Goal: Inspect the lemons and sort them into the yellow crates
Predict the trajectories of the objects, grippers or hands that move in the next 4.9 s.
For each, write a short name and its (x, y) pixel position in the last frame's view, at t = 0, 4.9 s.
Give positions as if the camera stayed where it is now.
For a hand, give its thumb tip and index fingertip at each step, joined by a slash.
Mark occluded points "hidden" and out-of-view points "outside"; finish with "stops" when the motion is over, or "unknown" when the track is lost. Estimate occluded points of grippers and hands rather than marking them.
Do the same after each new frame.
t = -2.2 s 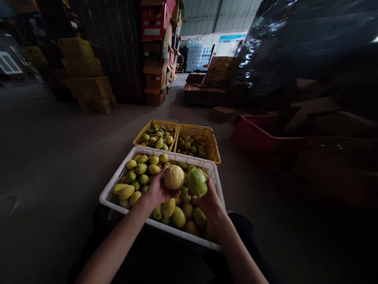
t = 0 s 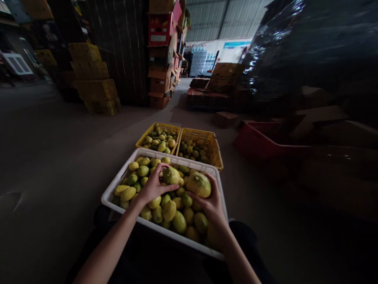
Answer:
pale yellow rough lemon: (199, 185) (189, 195)
bright green lemon: (171, 176) (163, 180)
left hand: (175, 189)/(169, 170) (158, 170)/(166, 168)
right hand: (188, 193)/(202, 176) (193, 185)/(189, 187)

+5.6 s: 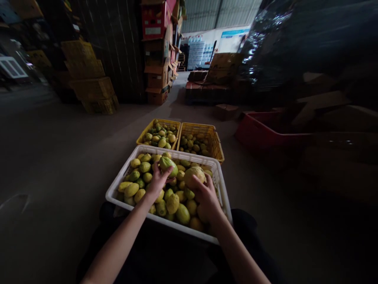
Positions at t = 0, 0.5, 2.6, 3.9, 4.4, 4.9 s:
pale yellow rough lemon: (194, 178) (197, 181) (236, 193) (186, 139) hidden hidden
left hand: (172, 165)/(165, 160) (166, 162)/(171, 163) (174, 128)/(174, 136) (149, 176)/(152, 180) (145, 174)/(146, 178) (141, 171)/(142, 174)
right hand: (192, 177)/(198, 170) (202, 174)/(200, 170) (241, 184)/(239, 176) (213, 154)/(210, 155) unknown

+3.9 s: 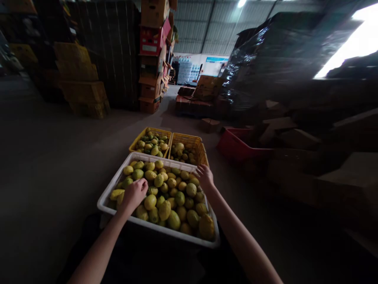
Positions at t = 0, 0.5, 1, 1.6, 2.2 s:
large dull green lemon: hidden hidden (191, 179) (210, 188) (222, 192)
left hand: (146, 183)/(148, 186) (142, 181)/(142, 185) (137, 177)/(138, 180) (144, 199)/(141, 200) (153, 206)/(153, 199)

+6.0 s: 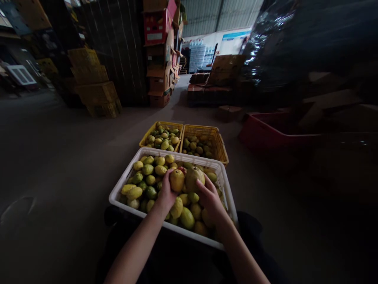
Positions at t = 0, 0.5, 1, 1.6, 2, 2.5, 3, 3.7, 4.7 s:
large dull green lemon: (194, 179) (195, 181) (195, 184) (198, 192) (196, 195) (191, 188) (190, 188) (188, 188) (187, 193)
smooth yellow lemon: (177, 180) (178, 177) (177, 182) (177, 187) (176, 187) (177, 181) (172, 184) (168, 182) (156, 185)
left hand: (173, 168)/(178, 168) (174, 168)/(179, 163) (172, 166)/(178, 169) (174, 168)/(181, 168) (174, 167)/(181, 166) (172, 169)/(176, 167) (165, 178)/(172, 175) (165, 173)/(168, 173) (151, 177)/(158, 175)
right hand: (196, 178)/(195, 171) (201, 176)/(195, 171) (195, 183)/(195, 173) (194, 196)/(193, 179) (185, 205)/(197, 175) (193, 181)/(192, 177) unknown

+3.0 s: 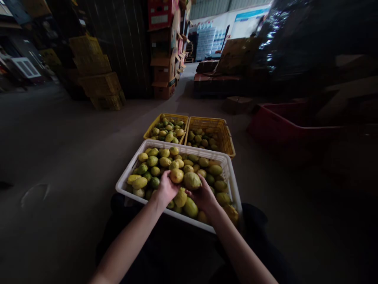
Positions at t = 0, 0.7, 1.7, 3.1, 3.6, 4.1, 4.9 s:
large dull green lemon: (195, 179) (193, 180) (192, 184) hidden (200, 186) (199, 187) (197, 192)
smooth yellow lemon: (177, 176) (173, 174) (161, 176) (167, 176) (166, 174) (166, 177) (177, 187)
left hand: (171, 170)/(177, 166) (170, 164)/(174, 165) (156, 168)/(163, 166) (162, 168)/(168, 164) (161, 168)/(167, 165) (160, 169)/(167, 168) (170, 170)/(180, 167)

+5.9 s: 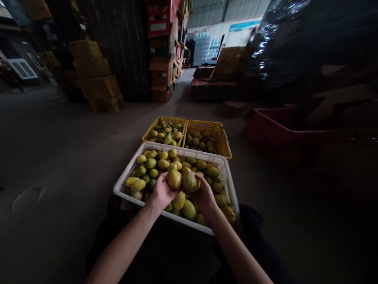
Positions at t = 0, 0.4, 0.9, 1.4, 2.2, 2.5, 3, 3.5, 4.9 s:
large dull green lemon: (190, 182) (190, 184) (197, 184) (195, 184) (194, 186) (195, 188) (194, 187) (193, 184) (204, 169)
smooth yellow lemon: (174, 179) (175, 181) (171, 179) (169, 178) (168, 180) (169, 181) (169, 182) (171, 178) (174, 167)
left hand: (167, 172)/(175, 169) (170, 174)/(178, 173) (166, 170)/(173, 172) (165, 167)/(170, 170) (163, 169)/(171, 171) (163, 174)/(171, 171) (164, 171)/(171, 170) (166, 173)/(174, 172) (175, 171)/(167, 161)
right hand: (194, 176)/(194, 173) (192, 177)/(192, 176) (198, 173)/(195, 172) (197, 174)/(195, 174) (195, 176)/(192, 174) (194, 176)/(191, 176) (194, 177)/(191, 178) (195, 175)/(190, 173) (203, 176)/(208, 167)

